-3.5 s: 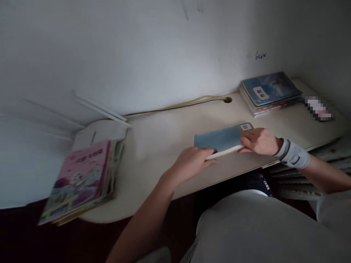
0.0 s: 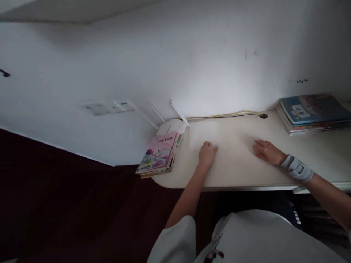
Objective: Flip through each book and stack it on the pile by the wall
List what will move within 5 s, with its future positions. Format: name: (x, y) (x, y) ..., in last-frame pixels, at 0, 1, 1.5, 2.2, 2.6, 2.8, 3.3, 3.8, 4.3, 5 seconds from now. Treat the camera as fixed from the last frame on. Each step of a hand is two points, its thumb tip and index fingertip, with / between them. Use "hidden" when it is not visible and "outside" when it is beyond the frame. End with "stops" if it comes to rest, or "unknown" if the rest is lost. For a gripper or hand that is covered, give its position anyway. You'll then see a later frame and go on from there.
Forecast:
pink storybook: (158, 152) (158, 152) (158, 152) (158, 152) (158, 152) (158, 152) (163, 152) (217, 129) (234, 156) (235, 155)
clear plastic book cover: (235, 152) (230, 162) (248, 155) (253, 157) (249, 156) (253, 155) stops
left hand: (216, 148)/(212, 144) (220, 159)/(215, 148) (245, 155)/(239, 143) (244, 159)/(239, 146) (235, 155)/(230, 143) (200, 141)/(190, 131) (174, 152)/(172, 155) (197, 138)/(198, 136) (221, 158)/(218, 151) (216, 160)/(215, 149)
right hand: (256, 154)/(253, 147) (240, 182)/(235, 162) (247, 155)/(247, 140) (263, 157)/(263, 143) (263, 157)/(262, 143) (269, 150)/(267, 135) (275, 145)/(274, 133) (270, 152)/(269, 143) (270, 152)/(270, 143) (233, 178)/(233, 165)

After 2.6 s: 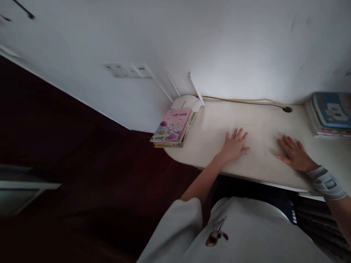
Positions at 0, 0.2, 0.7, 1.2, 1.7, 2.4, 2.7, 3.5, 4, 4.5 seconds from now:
pink storybook: (172, 126) (172, 126) (176, 127) (235, 114) (245, 146) (246, 146) (247, 145) (258, 147) (253, 145) (252, 147)
clear plastic book cover: (259, 149) (264, 149) (264, 149) (264, 149) (264, 149) (264, 149) (264, 149) (264, 149) (276, 150) (277, 150)
left hand: (248, 146)/(245, 132) (215, 123)/(206, 111) (187, 129)/(184, 131) (217, 119)/(216, 117) (233, 146)/(230, 137) (229, 146)/(228, 135) (229, 147)/(229, 135) (278, 160)/(293, 149) (278, 159)/(286, 156) (282, 163)/(290, 157)
right hand: (277, 154)/(278, 140) (287, 149)/(288, 133) (294, 145)/(296, 131) (285, 151)/(285, 141) (285, 151)/(287, 141) (242, 167)/(244, 155) (242, 166)/(244, 156) (289, 165)/(291, 154) (291, 165)/(293, 156) (294, 165)/(294, 155)

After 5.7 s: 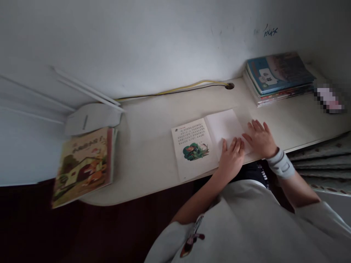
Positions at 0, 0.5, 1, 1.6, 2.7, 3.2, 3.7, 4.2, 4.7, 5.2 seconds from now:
pink storybook: (211, 143) (211, 143) (213, 144) (214, 141) (222, 140) (222, 139) (225, 138) (226, 137) (226, 137) (221, 137)
clear plastic book cover: (233, 136) (225, 138) (221, 141) (208, 143) (215, 142) (215, 142) (217, 141) (217, 141) (214, 141) hidden
left hand: (240, 153)/(244, 144) (240, 153)/(243, 144) (242, 152)/(246, 143) (200, 147)/(186, 134) (192, 149)/(185, 140) (194, 149)/(188, 143) (195, 149)/(188, 142) (196, 149)/(191, 143) (179, 147)/(182, 142) (201, 123)/(212, 122)
right hand: (242, 134)/(246, 123) (236, 118)/(239, 110) (236, 116)/(239, 109) (215, 152)/(211, 133) (222, 151)/(216, 135) (222, 150)/(217, 134) (226, 148)/(221, 132) (228, 148)/(223, 133) (230, 147)/(223, 132) (235, 135)/(228, 121)

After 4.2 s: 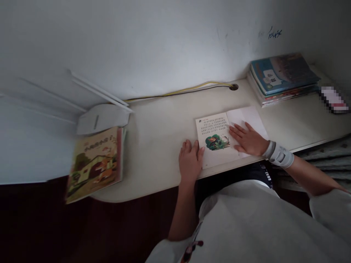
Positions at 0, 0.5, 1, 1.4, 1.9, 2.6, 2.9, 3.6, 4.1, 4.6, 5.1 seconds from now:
pink storybook: (231, 137) (231, 137) (227, 136) (235, 131) (237, 135) (236, 132) (238, 132) (246, 130) (245, 131) (246, 131) (248, 134)
clear plastic book cover: (222, 140) (220, 140) hidden hidden hidden (218, 136) (218, 137) (217, 135) (216, 136) stops
left hand: (202, 148)/(196, 142) (186, 145)/(189, 140) (209, 121)/(218, 121) (260, 143)/(255, 126) (249, 151)/(246, 138) (215, 155)/(203, 142) (216, 153)/(203, 142) (215, 153)/(201, 141) (218, 155)/(206, 141) (211, 153)/(210, 146) (206, 151)/(207, 143)
right hand: (233, 147)/(228, 132) (235, 146)/(228, 131) (241, 135)/(234, 120) (264, 125)/(258, 115) (230, 132)/(224, 122) (209, 142)/(203, 127) (214, 148)/(206, 132) (229, 146)/(218, 131) (229, 147)/(218, 135) (229, 146)/(222, 136) (230, 143)/(231, 142)

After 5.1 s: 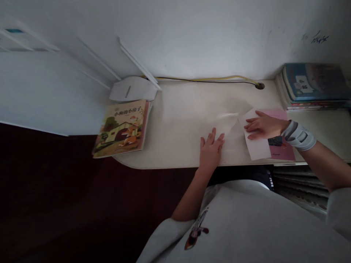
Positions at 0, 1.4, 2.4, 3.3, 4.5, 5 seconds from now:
pink storybook: (267, 134) (262, 131) (257, 124) (258, 133) (256, 135) (253, 132)
clear plastic book cover: (233, 131) (229, 130) (233, 132) (238, 134) (253, 134) (250, 132)
left hand: (222, 142)/(223, 135) (227, 147)/(225, 136) (229, 148)/(223, 135) (232, 153)/(224, 137) (271, 159)/(258, 134) (254, 151)/(254, 136)
right hand: (248, 139)/(248, 139) (250, 147)/(241, 143) (238, 125)/(241, 106) (242, 107)/(242, 107) (245, 119)/(246, 108) (245, 119)/(244, 106)

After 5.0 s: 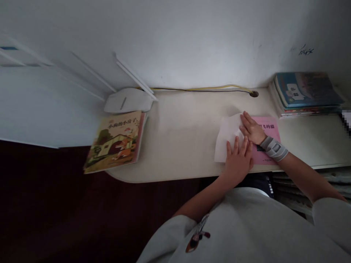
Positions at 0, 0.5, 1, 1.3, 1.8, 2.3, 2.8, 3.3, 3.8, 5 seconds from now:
pink storybook: (250, 140) (249, 140) (247, 140) (247, 140) (246, 139) (262, 143) (258, 141) (243, 143) stops
clear plastic book cover: (247, 140) (247, 140) (245, 140) (246, 140) (246, 139) (262, 143) (258, 141) (243, 143) stops
left hand: (252, 158)/(251, 144) (253, 161)/(250, 149) (248, 162)/(247, 149) (248, 163)/(242, 149) (203, 134)/(200, 139) (282, 138)/(276, 120) (263, 126)/(262, 115) (227, 134)/(224, 122) (250, 153)/(247, 136) (218, 125)/(219, 126)
right hand: (241, 126)/(240, 114) (236, 133)/(236, 118) (234, 137)/(234, 120) unknown

